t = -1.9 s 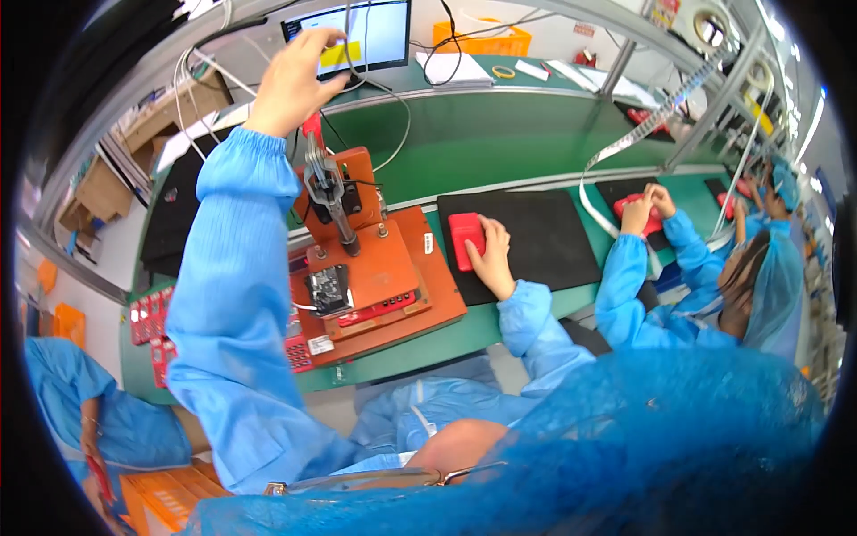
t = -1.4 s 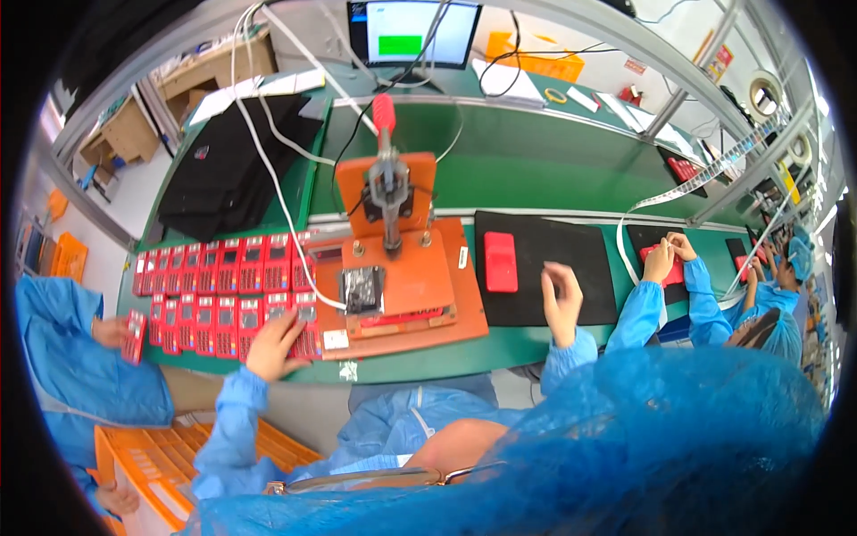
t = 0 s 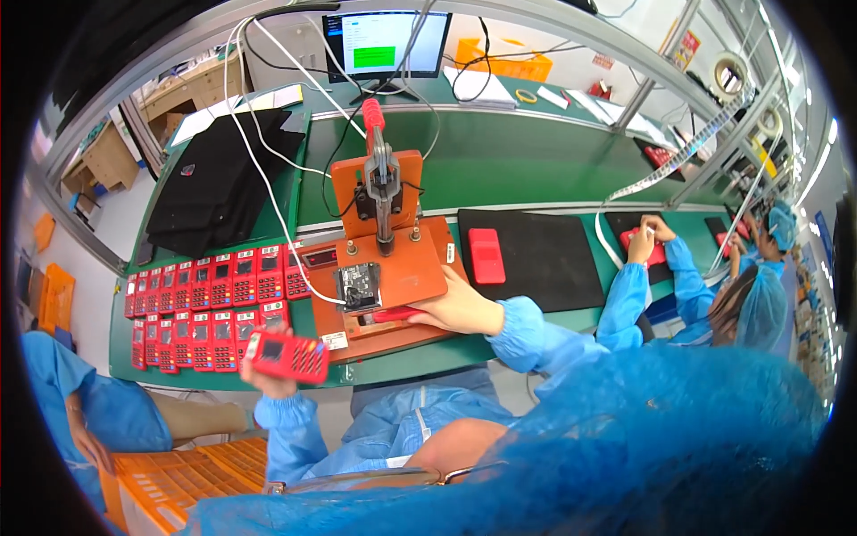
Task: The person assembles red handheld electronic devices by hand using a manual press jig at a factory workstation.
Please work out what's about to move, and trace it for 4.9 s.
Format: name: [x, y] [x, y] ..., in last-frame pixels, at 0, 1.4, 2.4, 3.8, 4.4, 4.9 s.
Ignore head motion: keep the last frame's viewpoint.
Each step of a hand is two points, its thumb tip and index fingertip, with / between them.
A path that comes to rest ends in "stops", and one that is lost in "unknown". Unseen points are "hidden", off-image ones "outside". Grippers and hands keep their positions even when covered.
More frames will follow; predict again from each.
red handheld device: [288, 356] [520, 244] [512, 259] stops
red handheld device: [399, 314] hidden [404, 315] [274, 410] [315, 368] [512, 228]
red handheld device: [276, 320] hidden [257, 333] [385, 321] hidden hidden
red-handled press lever: [374, 115] [374, 115] [374, 115] [374, 115] [392, 248] [403, 236]
left hand: [243, 360]/[263, 328] [427, 285]/[434, 255] [259, 348]/[248, 344] [225, 399]/[246, 376] [282, 400]/[277, 334] [436, 294]/[446, 247]
right hand: [415, 323]/[398, 298] [513, 245]/[520, 229] [527, 273]/[533, 251] [402, 336]/[381, 303] [372, 281]/[351, 269] [519, 248]/[515, 231]

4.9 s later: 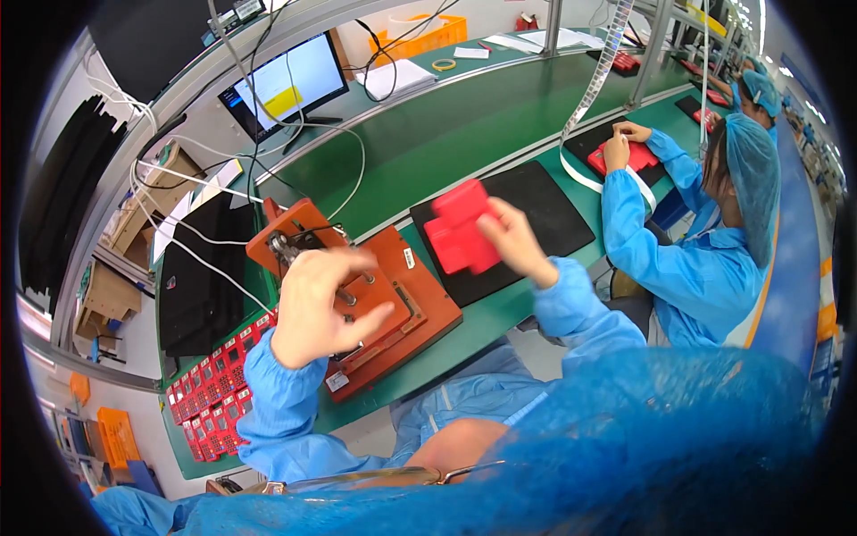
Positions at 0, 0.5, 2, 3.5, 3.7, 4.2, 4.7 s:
red handheld device: [463, 205] [513, 222] [506, 219] stops
red handheld device: hidden hidden [371, 338] [323, 467] [319, 433] [318, 427] [538, 203]
red handheld device: hidden hidden [422, 408] [379, 332] stops
red-handled press lever: [313, 281] [300, 271] [267, 181] [267, 181] [267, 181] [314, 292] hidden
left hand: [384, 311]/[371, 267] [317, 223]/[285, 209] [360, 423]/[384, 400] [279, 468]/[288, 445] [280, 431]/[285, 408] [279, 462]/[254, 418] [379, 280]/[363, 250]
right hand: [476, 223]/[467, 207] [517, 222]/[521, 206] [427, 438]/[403, 375] [426, 298]/[411, 281] [288, 180]/[291, 143] [382, 419]/[334, 368] [541, 195]/[543, 182]

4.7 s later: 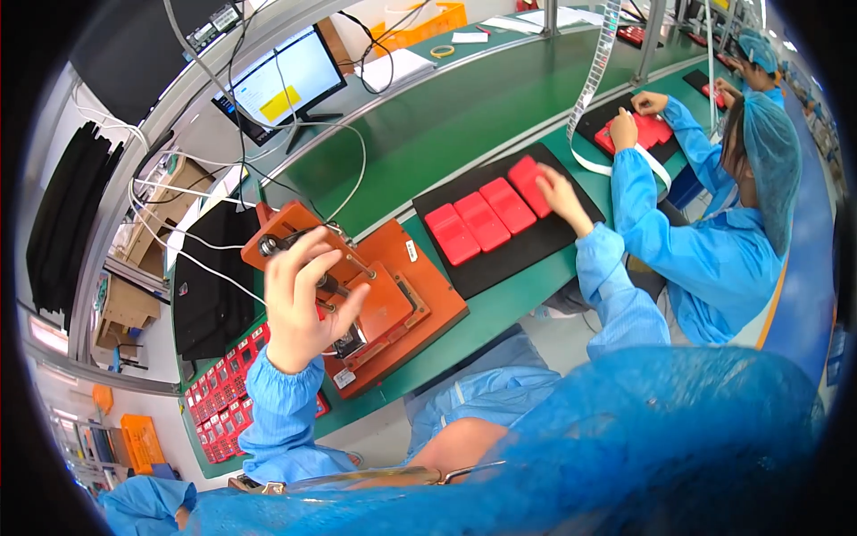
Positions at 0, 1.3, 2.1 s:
red handheld device: [534, 186] [504, 206] [504, 206]
red handheld device: hidden [455, 376] [439, 278]
left hand: [359, 285]/[335, 257] [405, 393]/[385, 388] [350, 364]/[329, 334]
right hand: [537, 178]/[538, 163] [434, 418]/[396, 372] [441, 302]/[416, 271]

